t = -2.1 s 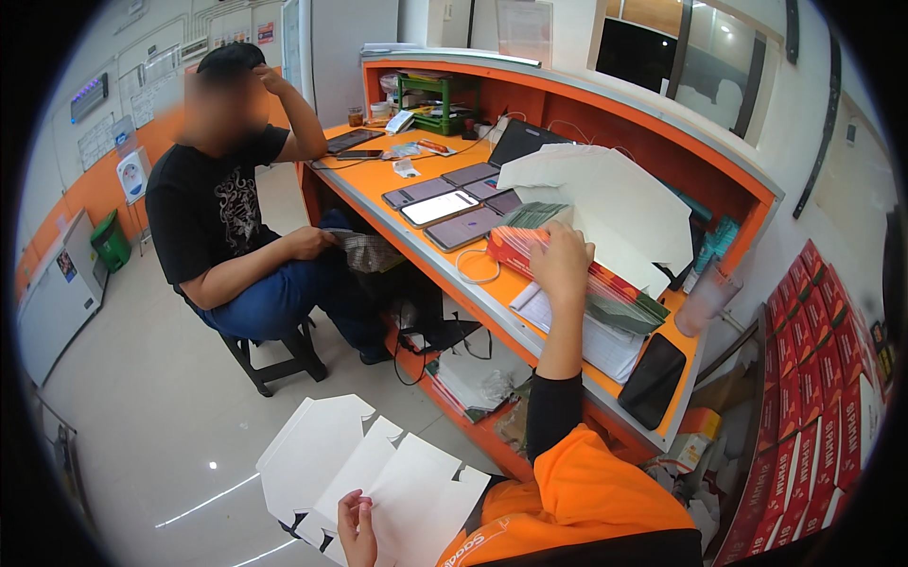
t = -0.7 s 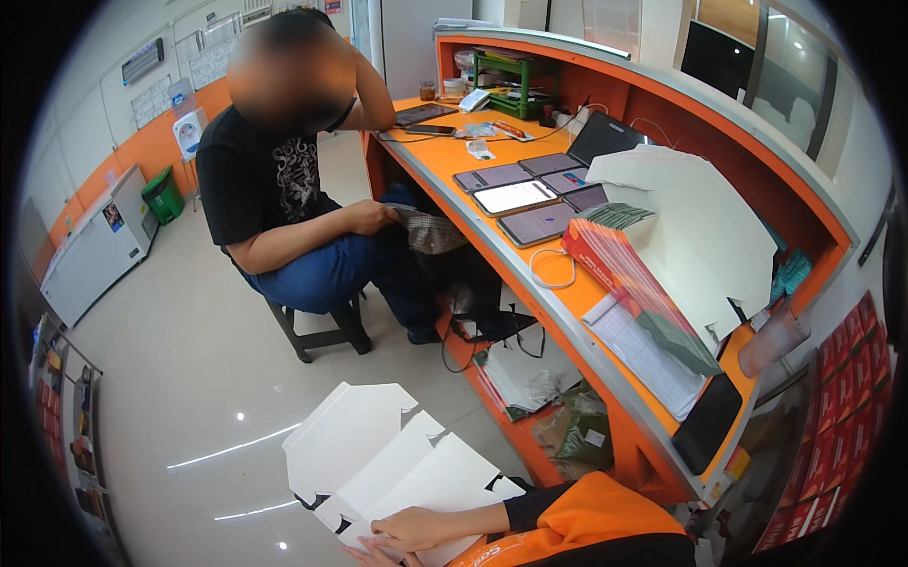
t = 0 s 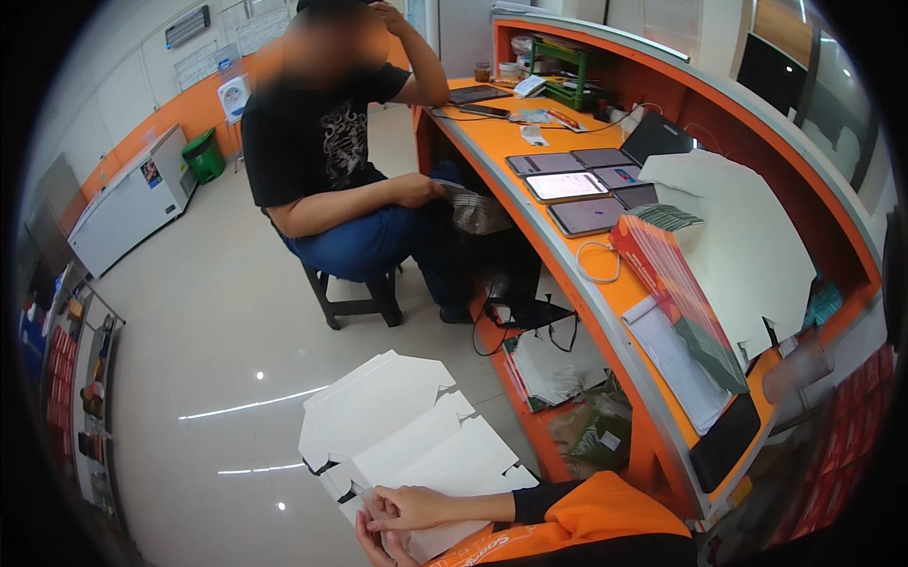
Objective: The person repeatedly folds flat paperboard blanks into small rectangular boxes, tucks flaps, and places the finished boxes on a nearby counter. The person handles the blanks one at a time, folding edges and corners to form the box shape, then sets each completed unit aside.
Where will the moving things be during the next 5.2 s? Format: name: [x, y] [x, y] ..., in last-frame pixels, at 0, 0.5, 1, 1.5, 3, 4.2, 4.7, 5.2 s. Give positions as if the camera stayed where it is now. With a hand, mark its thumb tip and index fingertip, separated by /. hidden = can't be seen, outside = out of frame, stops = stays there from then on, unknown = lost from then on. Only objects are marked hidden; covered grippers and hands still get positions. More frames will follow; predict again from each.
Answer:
red and green paperboard box blank with white inside: [411, 451] [408, 456] [412, 450] [411, 452] [422, 452] [381, 413] [408, 375] [408, 376]
left hand: [391, 532]/[356, 512] [373, 517]/[361, 498] [388, 512]/[373, 495] [380, 521]/[364, 502] [395, 513]/[370, 503] [398, 518]/[364, 496] [371, 482]/[351, 448] [385, 493]/[367, 455]
right hand: [373, 525]/[385, 510] [390, 509]/[393, 504] [396, 506]/[401, 496] [397, 503]/[403, 490] [413, 474]/[420, 480] [373, 424]/[374, 423] [367, 435]/[364, 438] [370, 431]/[366, 435]

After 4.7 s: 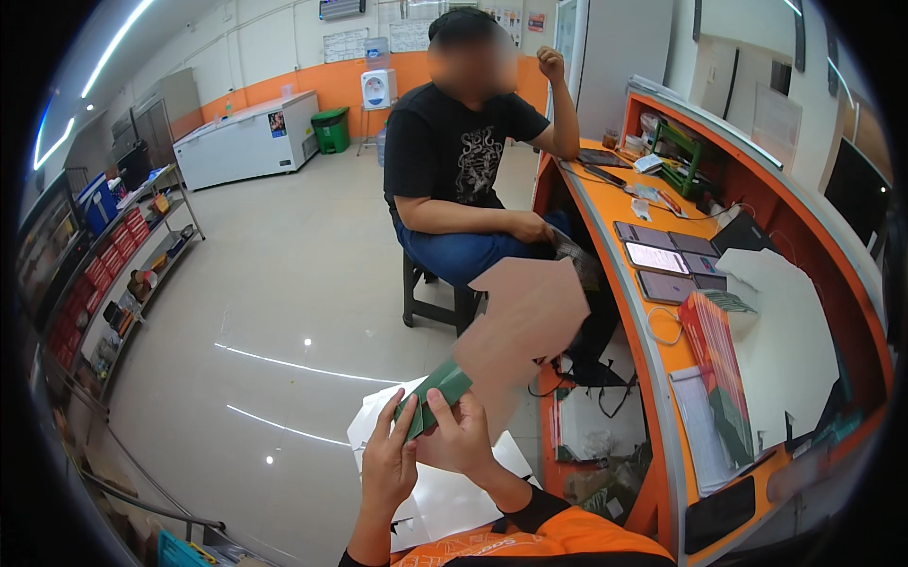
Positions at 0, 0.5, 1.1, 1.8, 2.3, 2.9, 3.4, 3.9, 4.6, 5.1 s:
red and green paperboard box blank with white inside: [490, 357] [490, 358] [468, 340] [471, 376] [422, 368] [620, 262] [821, 350] [784, 362] [785, 367] [760, 362]
red and green paperboard box blank with white inside: [443, 496] [443, 496] [443, 496] [443, 496] [443, 496] [445, 457] [498, 463] [501, 467] stops
left hand: [418, 433]/[415, 399] [427, 445]/[427, 408] [430, 456]/[394, 400] [414, 440]/[371, 399] [376, 429]/[359, 409] [416, 487]/[363, 460] [436, 482]/[415, 437] [433, 477]/[415, 428] stops
right hand: [434, 393]/[428, 397] [437, 392]/[429, 397] [420, 428]/[413, 409] [426, 413]/[435, 397] [382, 453]/[381, 420] [604, 367]/[581, 338] [759, 381]/[766, 347] [732, 353]/[729, 342] [739, 316]/[736, 320] [706, 316]/[706, 326]

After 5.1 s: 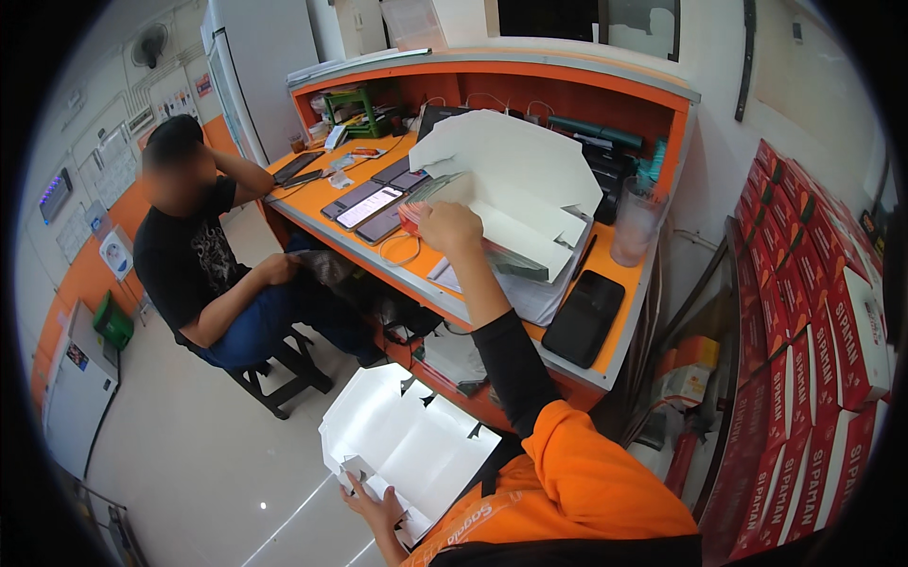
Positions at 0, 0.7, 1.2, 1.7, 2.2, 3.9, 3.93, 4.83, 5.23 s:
red and green paperboard box blank with white inside: [406, 448] [403, 446] [400, 451] [393, 449] [398, 446] [381, 388] [381, 387] [352, 374] [355, 380]
left hand: [392, 493]/[346, 473] [412, 488]/[384, 463] [418, 510]/[383, 509] [416, 495]/[370, 498] [406, 495]/[393, 484] [421, 468]/[372, 443] [419, 470]/[368, 444] [364, 462]/[306, 448] [354, 450]/[303, 441]
right hand: [424, 213]/[435, 218] [385, 477]/[391, 471] [398, 502]/[400, 481] [387, 491]/[401, 480] [396, 472]/[400, 480] [397, 387]/[380, 406] [402, 374]/[378, 400] [350, 414]/[351, 406] [344, 446]/[334, 428]

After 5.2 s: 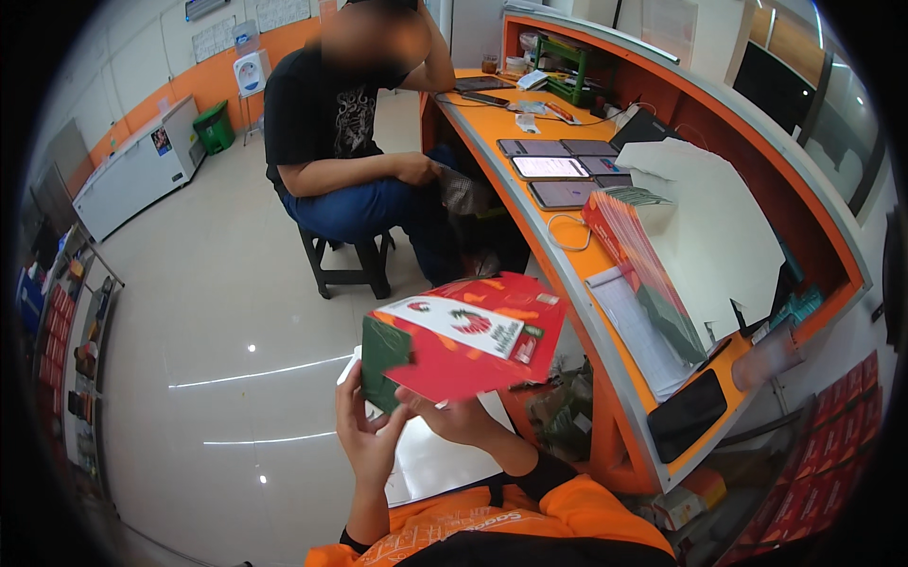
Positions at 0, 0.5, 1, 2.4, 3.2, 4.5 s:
red and green paperboard box blank with white inside: [457, 340] [498, 176] [744, 241] [677, 237] stops
red and green paperboard box blank with white inside: [433, 454] [433, 454] [430, 413] [419, 411] [418, 413] [459, 369]
left hand: [404, 404]/[355, 363] [396, 396]/[368, 356] [396, 430]/[371, 403] [409, 472]/[365, 445] [418, 466]/[370, 437] [423, 442]/[394, 402]
right hand: [399, 398]/[401, 375] [501, 314]/[483, 283] [678, 248]/[678, 234] [388, 435]/[399, 441] [403, 430]/[407, 432] [504, 362]/[459, 352]

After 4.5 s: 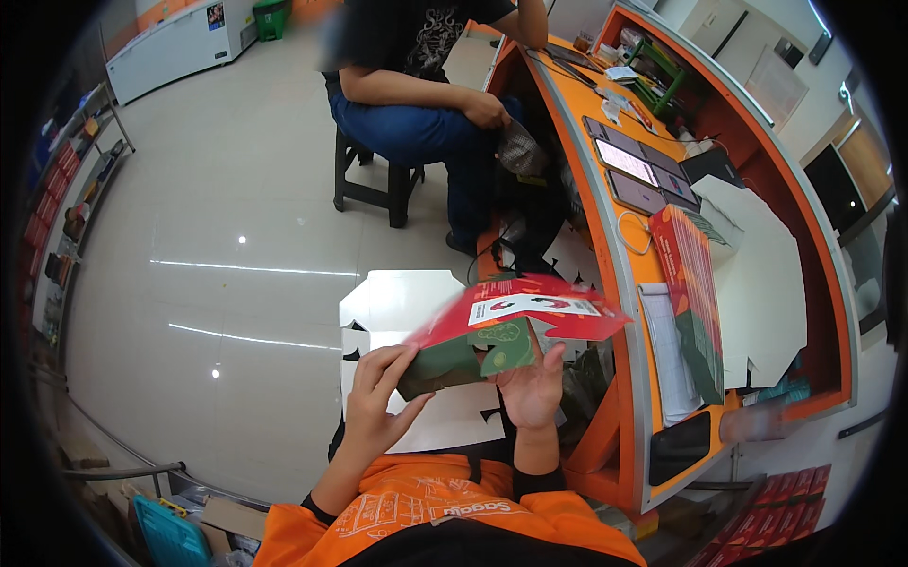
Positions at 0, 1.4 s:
red and green paperboard box blank with white inside: [504, 333] [746, 217]
left hand: [429, 397]/[417, 347] [441, 374]/[434, 322]
right hand: [552, 339]/[504, 313] [655, 285]/[658, 244]

